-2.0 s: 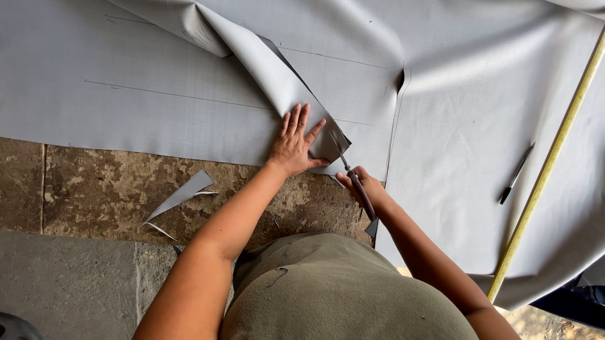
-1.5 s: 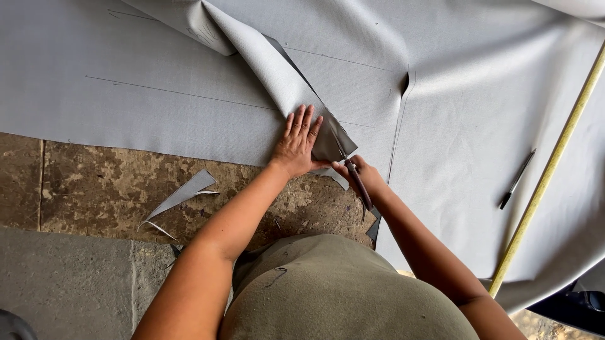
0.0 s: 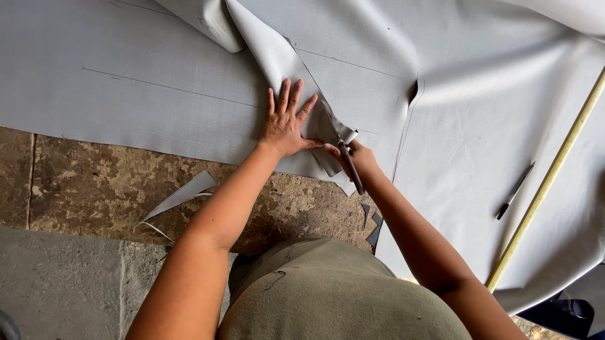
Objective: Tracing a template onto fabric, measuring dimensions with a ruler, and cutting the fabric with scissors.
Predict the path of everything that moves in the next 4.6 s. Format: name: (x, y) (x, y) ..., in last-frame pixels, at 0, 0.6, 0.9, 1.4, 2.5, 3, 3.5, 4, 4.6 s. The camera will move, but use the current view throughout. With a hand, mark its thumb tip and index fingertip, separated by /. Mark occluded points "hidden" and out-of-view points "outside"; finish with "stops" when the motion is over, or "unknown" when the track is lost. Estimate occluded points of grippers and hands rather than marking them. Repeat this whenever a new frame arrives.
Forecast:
dark-handled scissors: (344, 151) (339, 143) (336, 135) (334, 127) (385, 207) (371, 180) (401, 209) (482, 210) (579, 156)
wide grey fabric panel: (274, 59) (273, 57) (272, 55) (273, 55) (344, 65) (307, 91) (287, 81) (487, 145) hidden
thin tapered fabric offcut: (346, 132) (346, 132) (346, 132) (346, 132) (409, 161) (380, 166) (368, 253) (389, 228) (406, 207)
left hand: (324, 147)/(317, 93) (326, 145)/(315, 94) (325, 144)/(315, 93) (323, 146)/(314, 94) (332, 152)/(322, 127) (335, 200)/(339, 187) (221, 116)/(225, 106) (475, 286)/(466, 274) (390, 190)/(389, 158)
right hand: (326, 145)/(341, 153) (323, 133)/(339, 141) (316, 126)/(333, 133) (317, 117)/(330, 128) (370, 197)/(383, 194) (358, 180)/(374, 158) (389, 224)/(385, 209) (463, 197)/(431, 197) (561, 147)/(569, 157)

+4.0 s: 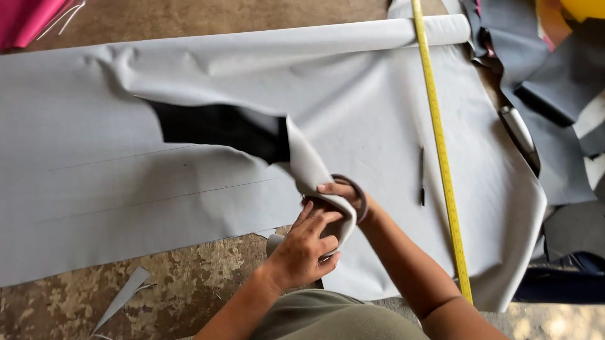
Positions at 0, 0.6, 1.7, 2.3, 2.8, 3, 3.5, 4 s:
dark-handled scissors: (346, 192) (438, 119) (337, 158) (319, 161) (317, 162) (312, 162) (283, 170) (244, 181)
wide grey fabric panel: (274, 142) hidden (344, 105) stops
long grey fabric strip with black back: hidden hidden hidden hidden (149, 226) (147, 229) (139, 237) (124, 238)
thin tapered fabric offcut: (298, 244) (326, 223) stops
left hand: (340, 254)/(331, 248) (308, 213)/(297, 188) (302, 186)/(302, 183) (308, 187)/(307, 188) (306, 192)/(306, 187) (302, 194)/(302, 187) (289, 206)/(291, 200) (275, 233)/(278, 226)
right hand: (318, 188)/(305, 200) (421, 119)/(433, 123) (331, 159)/(331, 166) (316, 171)/(320, 172) (313, 177)/(316, 171) (309, 176)/(315, 172) (276, 185)/(282, 178) (237, 192)/(248, 187)

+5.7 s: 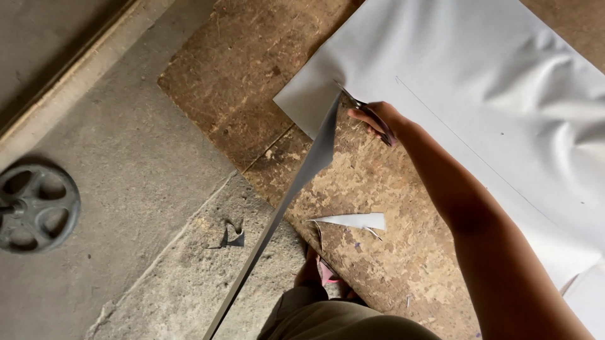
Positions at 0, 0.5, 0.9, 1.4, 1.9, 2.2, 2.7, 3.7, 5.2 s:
dark-handled scissors: (364, 110) (336, 78) (350, 81) outside outside outside outside (535, 200) (375, 55)
long grey fabric strip with black back: hidden hidden hidden (361, 228) (369, 210) (376, 210) (367, 209) (376, 221) (268, 209)
long grey fabric strip with black back: hidden hidden hidden (473, 154) (442, 157) (443, 152) (437, 148) (464, 147) (248, 157)
right hand: (349, 113)/(359, 122) (318, 72)/(331, 87) (347, 84)/(346, 87) (589, 283)/(582, 287) outside/(603, 296) outside outside/(600, 271) (522, 205)/(520, 202) (360, 57)/(366, 63)

